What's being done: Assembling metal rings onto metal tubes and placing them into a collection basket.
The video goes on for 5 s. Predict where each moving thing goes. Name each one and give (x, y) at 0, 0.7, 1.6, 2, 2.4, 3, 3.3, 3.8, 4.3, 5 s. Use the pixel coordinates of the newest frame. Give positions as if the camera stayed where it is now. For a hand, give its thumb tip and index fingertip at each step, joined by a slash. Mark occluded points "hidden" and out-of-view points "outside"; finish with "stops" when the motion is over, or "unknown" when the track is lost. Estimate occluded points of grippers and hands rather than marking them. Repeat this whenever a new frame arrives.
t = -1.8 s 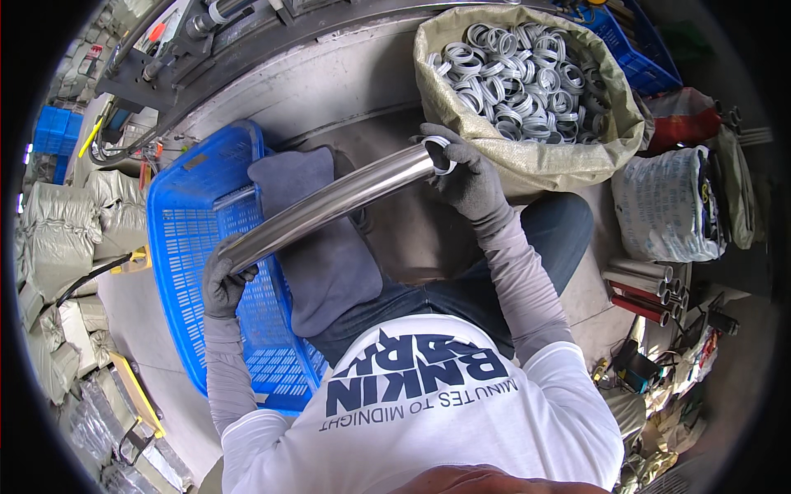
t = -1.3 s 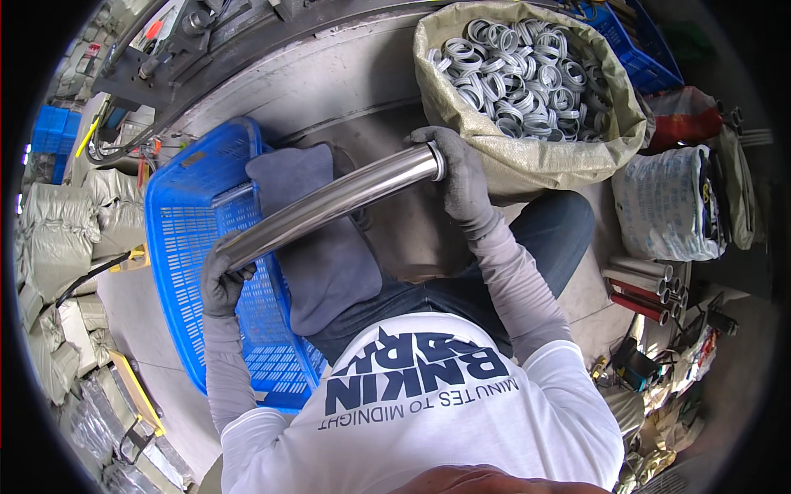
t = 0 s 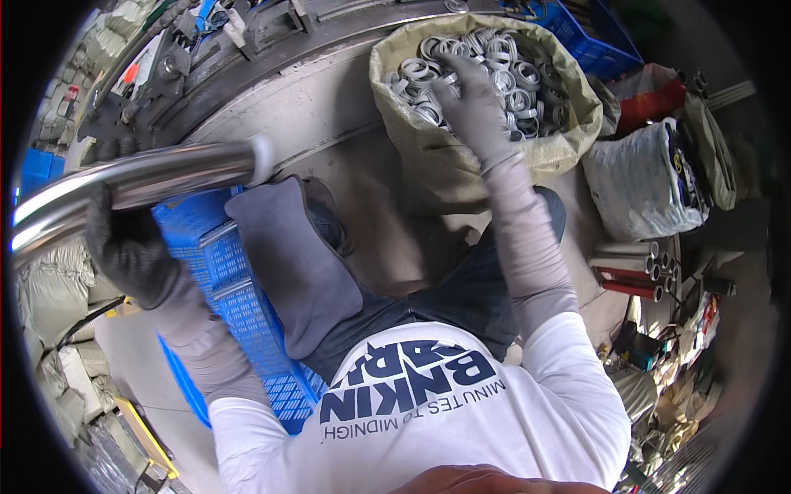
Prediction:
shiny steel tube: (130, 180) (317, 204) (317, 208) (315, 205) (316, 209) (326, 213) (323, 216) (319, 215) (279, 78) (268, 13)
light gray metal ring: (261, 159) (230, 273) (230, 273) (233, 273) (232, 272) (230, 270) (229, 271) (226, 272) (169, 154) (185, 59)
light gray metal ring: hidden (475, 117) (456, 150) (441, 144) (439, 149) (424, 162) (417, 163) (404, 167) (404, 33) outside
left hand: (125, 202)/(118, 172) (317, 222)/(307, 181) (320, 225)/(308, 185) (316, 225)/(303, 185) (315, 228)/(303, 188) (321, 232)/(312, 192) (321, 231)/(314, 193) (317, 236)/(311, 193) (281, 96)/(281, 55) (285, 24)/outside
right hand: (432, 106)/(433, 79) (492, 123)/(487, 113) (478, 145)/(452, 123) (440, 158)/(430, 127) (465, 138)/(428, 131) (413, 162)/(400, 145) (414, 148)/(396, 146) (407, 144)/(401, 134) (468, 119)/(474, 107) (466, 130)/(479, 104)

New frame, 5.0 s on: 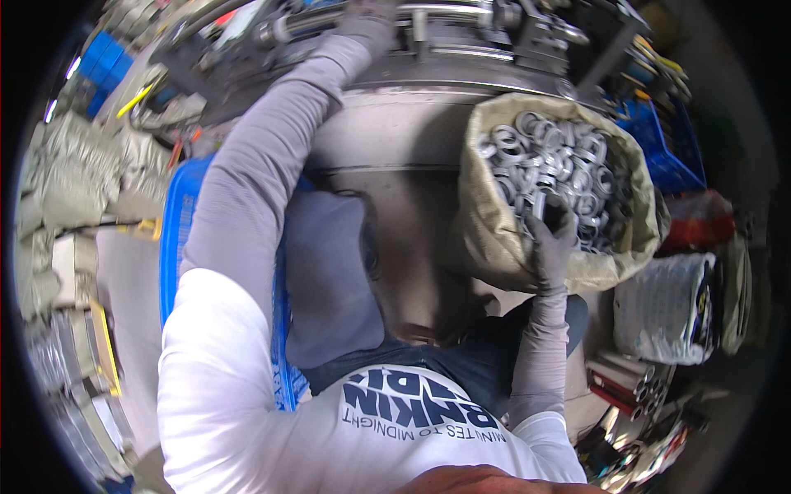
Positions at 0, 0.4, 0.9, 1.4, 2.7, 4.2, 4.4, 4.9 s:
shiny steel tube: (377, 15) outside outside hidden hidden hidden hidden hidden
shiny steel tube: hidden (255, 263) (258, 266) hidden (331, 263) (372, 255) stops
light gray metal ring: (540, 206) (538, 211) (534, 218) (454, 222) (428, 256) (264, 285) stops
light gray metal ring: hidden hidden hidden hidden hidden (537, 221) (486, 241) (470, 239)
left hand: (393, 36)/outside (241, 225)/(239, 209) (294, 269)/(291, 261) (290, 282)/(285, 274) (398, 270)/(397, 244) (385, 268)/(390, 227) (384, 270)/(391, 230) (383, 265)/(387, 223)
right hand: (529, 216)/(550, 194) (547, 214)/(557, 194) (532, 212)/(545, 188) (477, 201)/(442, 199) (438, 243)/(423, 234) (536, 228)/(543, 207) (495, 258)/(495, 214) (470, 237)/(482, 208)

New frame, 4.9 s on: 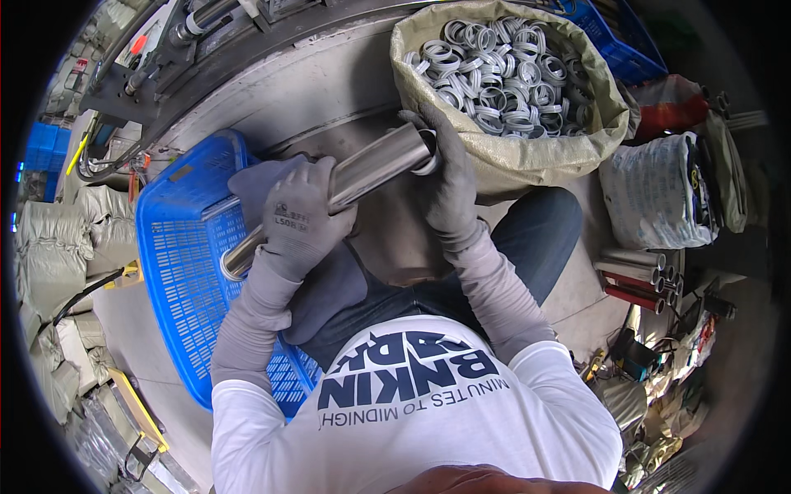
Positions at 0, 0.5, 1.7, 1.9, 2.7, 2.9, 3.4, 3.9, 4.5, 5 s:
shiny steel tube: (328, 193) (330, 203) (288, 130) (267, 0) outside outside outside hidden hidden hidden
shiny steel tube: (226, 205) (226, 205) (226, 205) (226, 205) (226, 205) (226, 205) (236, 211) (246, 213) (282, 220) (310, 213)
light gray metal ring: (230, 267) (229, 261) (179, 207) (154, 75) hidden hidden hidden hidden hidden hidden
light gray metal ring: (426, 152) (434, 153) (414, 77) outside outside outside hidden hidden hidden hidden
light gray metal ring: hidden hidden hidden hidden (511, 109) (534, 99) (529, 69) (421, 119) (394, 141) (408, 173)
left hand: (344, 204)/(334, 160) (355, 214)/(344, 171) (299, 150)/(291, 100) (283, 9)/outside (230, 112)/(232, 96) (223, 207)/(221, 200) (265, 197)/(259, 189) (272, 262)/(270, 263) (334, 213)/(327, 167) (372, 209)/(369, 164)
right hand: (422, 145)/(426, 112) (434, 131)/(410, 132) (495, 111)/(501, 107) (497, 108)/(498, 105) (515, 109)/(513, 88) (533, 108)/(537, 84) (512, 71)/(524, 46) (429, 98)/(405, 96) (410, 135)/(403, 121) (412, 159)/(392, 147)

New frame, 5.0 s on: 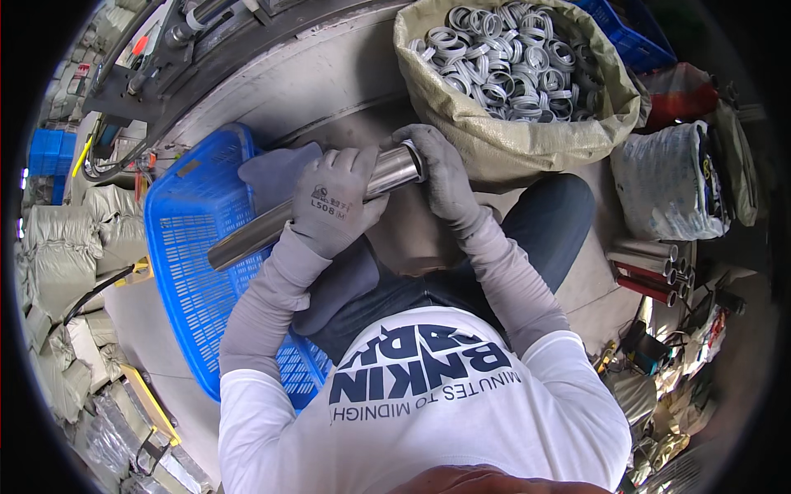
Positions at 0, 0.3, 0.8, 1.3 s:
shiny steel tube: (315, 204) (314, 205) (311, 202) (193, 110)
light gray metal ring: (414, 161) (409, 162) (404, 162) (367, 139)
left hand: (379, 198)/(374, 152) (381, 196)/(376, 152) (393, 190)/(387, 140) (200, 105)/(207, 62)
right hand: (417, 146)/(396, 135) (414, 142)/(398, 137) (404, 138)/(399, 139) (490, 82)/(501, 61)

